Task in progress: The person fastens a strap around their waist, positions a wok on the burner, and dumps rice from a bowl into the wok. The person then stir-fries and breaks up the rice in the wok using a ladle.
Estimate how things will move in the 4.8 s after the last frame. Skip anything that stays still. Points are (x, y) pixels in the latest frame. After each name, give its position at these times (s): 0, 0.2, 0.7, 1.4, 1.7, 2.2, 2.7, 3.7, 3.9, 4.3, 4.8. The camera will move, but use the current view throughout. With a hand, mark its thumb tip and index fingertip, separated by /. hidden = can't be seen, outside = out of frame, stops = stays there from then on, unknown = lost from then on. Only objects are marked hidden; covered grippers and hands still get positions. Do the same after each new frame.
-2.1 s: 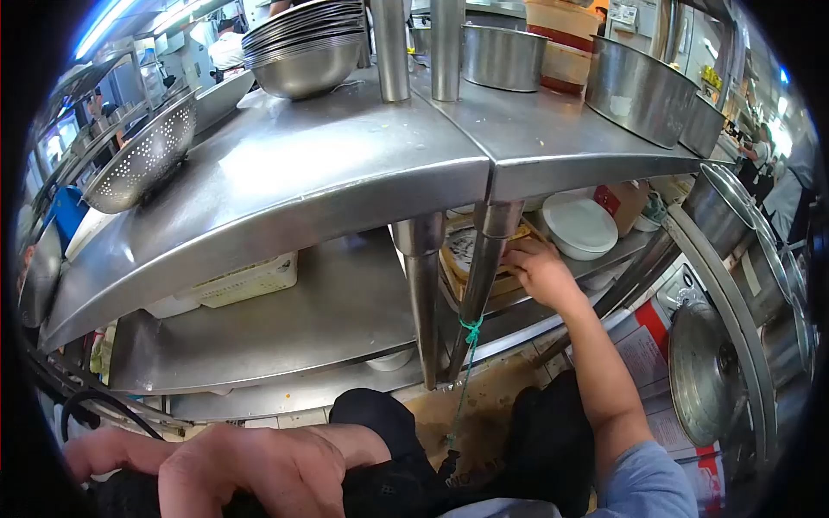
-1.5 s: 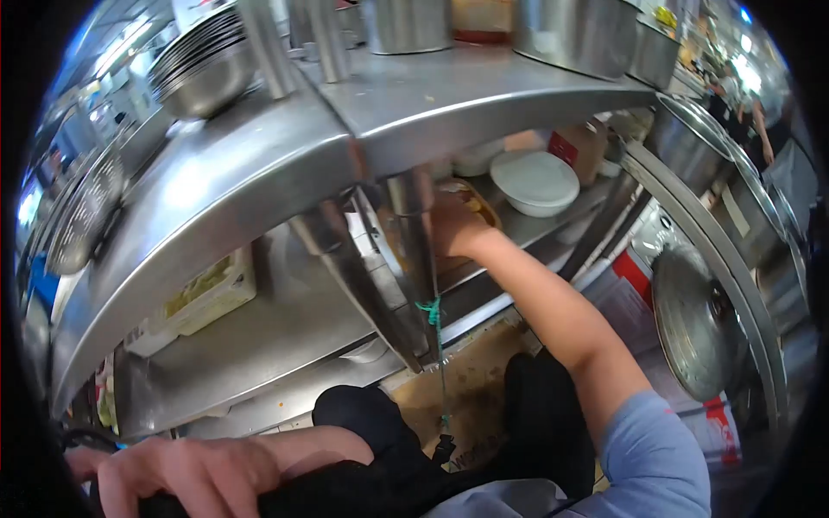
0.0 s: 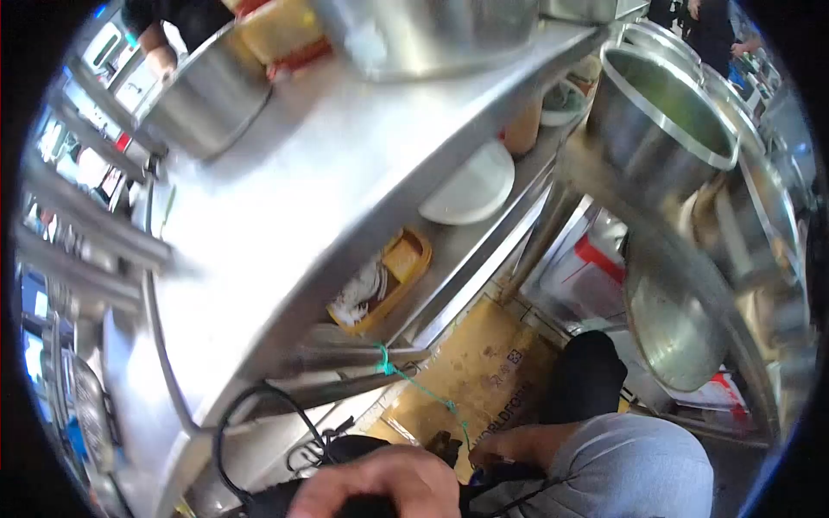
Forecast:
black waist pouch with strap: (330, 505) (137, 514) hidden hidden hidden hidden hidden hidden hidden hidden hidden
small blue container: (478, 478) (465, 435) (479, 275) (502, 254) (511, 245) (526, 231) stops
right hand: (483, 465)/(480, 460) (479, 426)/(478, 425) (464, 293)/(463, 297) (485, 267)/(505, 266) (494, 255)/(479, 260) (520, 471)/(446, 474) unknown

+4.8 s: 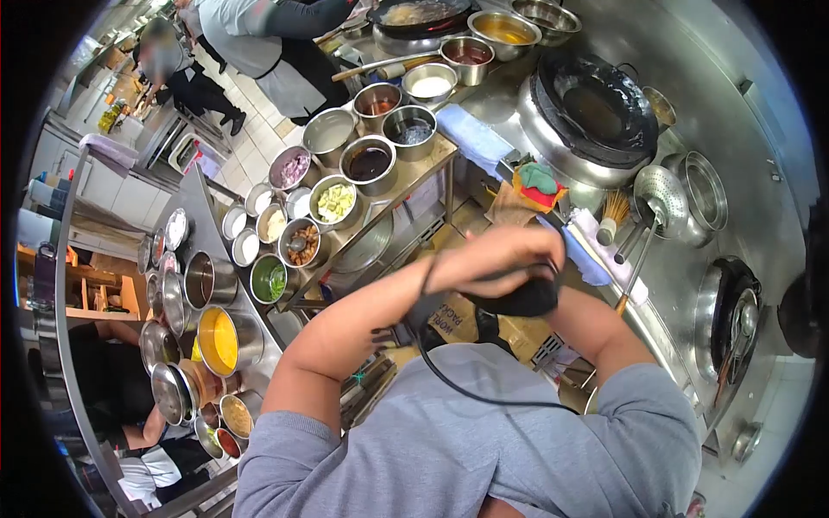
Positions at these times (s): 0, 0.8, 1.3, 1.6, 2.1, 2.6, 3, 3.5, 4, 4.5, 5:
black waist pouch with strap: (516, 293) (636, 273) (617, 328) (612, 334) (578, 381) (552, 407) (585, 384) (627, 328) (563, 290) (561, 270) (553, 271)
left hand: (540, 274)/(551, 270) (425, 322)/(437, 312) (545, 363)/(540, 345) (577, 366)/(577, 359) (443, 287)/(442, 285) (375, 366)/(374, 370) (389, 380)/(390, 388) (375, 332)/(385, 350) (400, 238)/(410, 245) (382, 187)/(400, 200) (460, 256)/(464, 261)
right hand: (462, 255)/(444, 276) (650, 221)/(624, 212) (642, 287)/(621, 281) (642, 290)/(621, 280) (591, 346)/(590, 330) (563, 399)/(558, 388) (581, 383)/(576, 379) (648, 307)/(634, 324) (580, 256)/(567, 264) (583, 258)/(574, 264) (571, 260)/(557, 270)

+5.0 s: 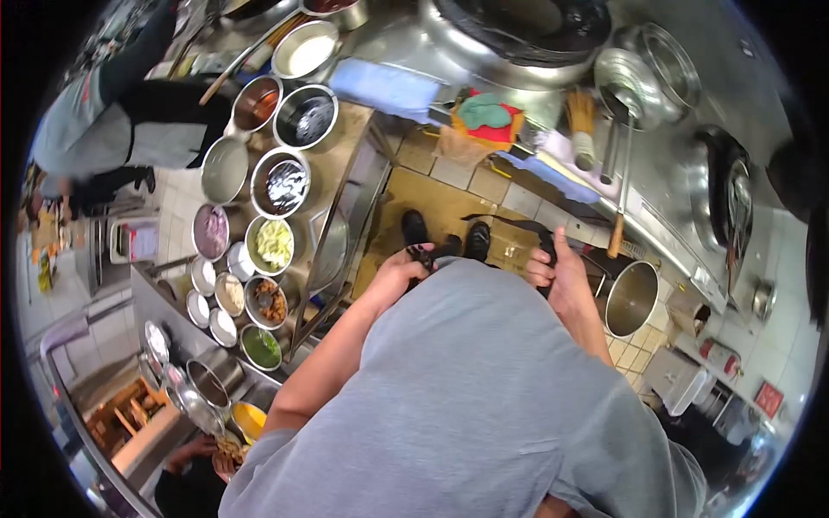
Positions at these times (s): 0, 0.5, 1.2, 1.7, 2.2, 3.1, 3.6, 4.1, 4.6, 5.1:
black waist pouch with strap: (544, 246) (542, 242) (590, 252) (541, 239) (485, 227) (465, 265) hidden hidden hidden hidden
left hand: (433, 265)/(439, 260) (413, 260)/(404, 259) (345, 238)/(348, 252) (426, 191)/(432, 210) (479, 220)/(475, 229) (431, 213)/(430, 219) (382, 291)/(379, 301) (381, 297)/(383, 306) (378, 313)/(380, 321) (371, 297)/(370, 304)
right hand: (561, 225)/(548, 241) (567, 224)/(558, 239) (605, 234)/(594, 241) (558, 202)/(549, 204) (496, 231)/(492, 241) (499, 233)/(495, 245) (539, 272)/(541, 272) (506, 238)/(512, 237) (499, 242)/(501, 247) (494, 237)/(497, 233)

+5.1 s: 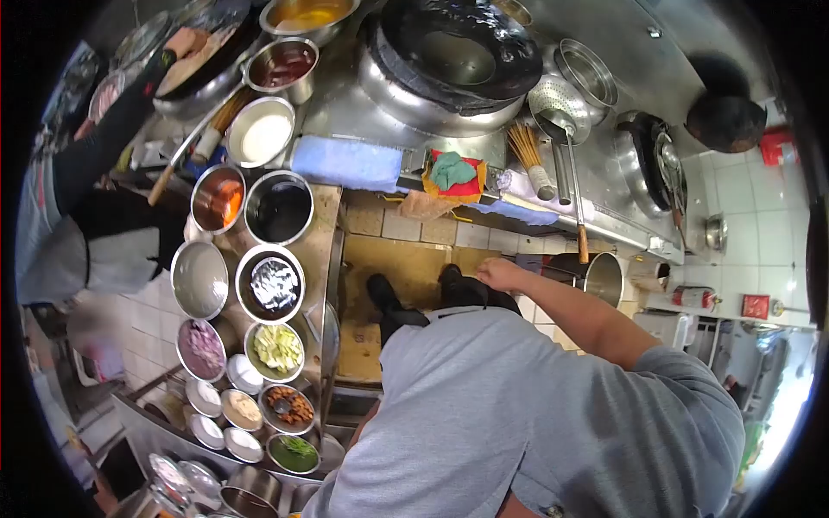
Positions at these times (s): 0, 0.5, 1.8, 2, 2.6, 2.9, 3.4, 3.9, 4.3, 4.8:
black wok: (457, 52) (457, 52) (485, 41) (489, 40) (503, 35) (504, 28) (518, 121) (518, 121) hidden hidden
steel bowl of rice: hidden hidden hidden hidden hidden hidden (532, 508) (532, 508) (528, 503) (413, 491)
left hand: (374, 369)/(375, 377) (454, 160)/(455, 149) (490, 105)/(480, 106) (491, 105)/(480, 106) (489, 106)/(478, 107) (489, 107)/(479, 106) (423, 356)/(412, 342) (494, 493)/(486, 488) (529, 483)/(521, 486) (453, 477)/(438, 475)
right hand: (480, 280)/(480, 276) (470, 239)/(467, 236) (456, 240)/(456, 240) (462, 235)/(463, 231) (460, 238)/(459, 231) (452, 237)/(455, 235) (459, 254)/(455, 254) (430, 323)/(427, 318) (442, 405)/(436, 402) (238, 398)/(234, 388)

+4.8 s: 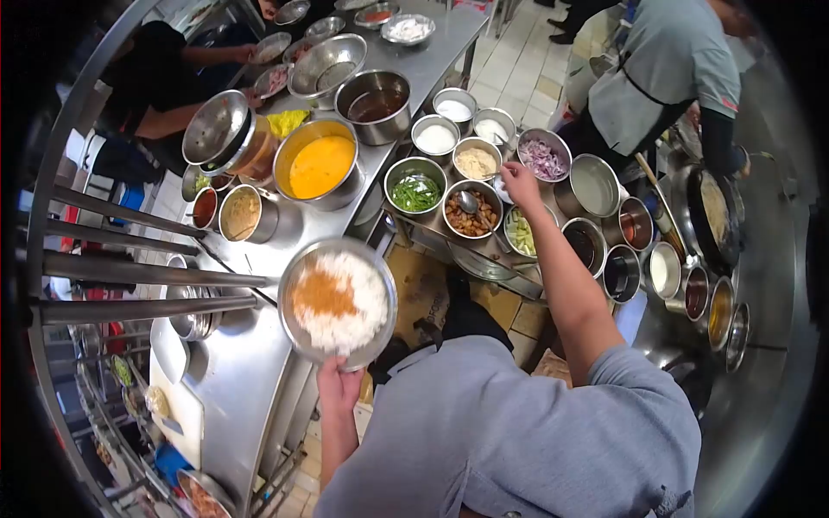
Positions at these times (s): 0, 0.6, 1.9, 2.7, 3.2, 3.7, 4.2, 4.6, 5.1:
steel bowl of rice: (338, 303) (412, 231) (407, 211) (400, 229) (395, 225) (401, 212) (406, 218) (404, 238) (404, 234)
small metal seasoning spoon: hidden (510, 154) (499, 163) (466, 126) (443, 145) (463, 138) (483, 106) (470, 111) (468, 110)
left hand: (340, 355)/(338, 336) (401, 286)/(400, 277) (398, 259)/(395, 253) (391, 276)/(389, 269) (387, 275)/(384, 268) (393, 259)/(393, 254) (396, 268)/(395, 258) (396, 284)/(394, 277) (397, 279)/(396, 275)
right hand: (498, 168)/(500, 167) (531, 167)/(524, 159) (517, 160)/(510, 159) (479, 122)/(475, 120) (455, 140)/(451, 140) (495, 127)/(487, 128) (502, 100)/(498, 100) (480, 101)/(479, 103) (480, 100)/(479, 101)

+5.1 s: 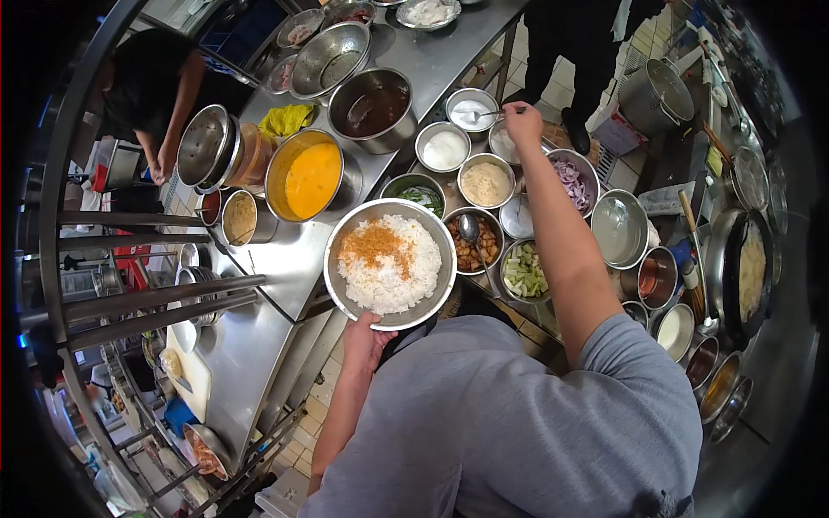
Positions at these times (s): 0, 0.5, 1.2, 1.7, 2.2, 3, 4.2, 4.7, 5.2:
steel bowl of rice: (390, 264) (404, 253) (408, 226) (362, 272) (239, 358) hidden hidden hidden hidden
small metal seasoning spoon: (492, 113) (511, 117) (514, 127) (488, 177) hidden hidden hidden hidden hidden
left hand: (375, 312)/(379, 302) (385, 300)/(388, 289) (390, 276)/(391, 263) (356, 322)/(369, 304) (267, 370)/(268, 361) (470, 419)/(465, 415) (564, 515)/(566, 516) (515, 423)/(511, 411) (548, 461)/(561, 461)
right hand: (506, 105)/(505, 105) (526, 112)/(523, 112) (540, 127)/(533, 125) (544, 163)/(546, 153) (416, 225)/(412, 217) (490, 443)/(493, 432) (533, 509)/(539, 503) (505, 510)/(513, 502) (489, 512)/(498, 504)

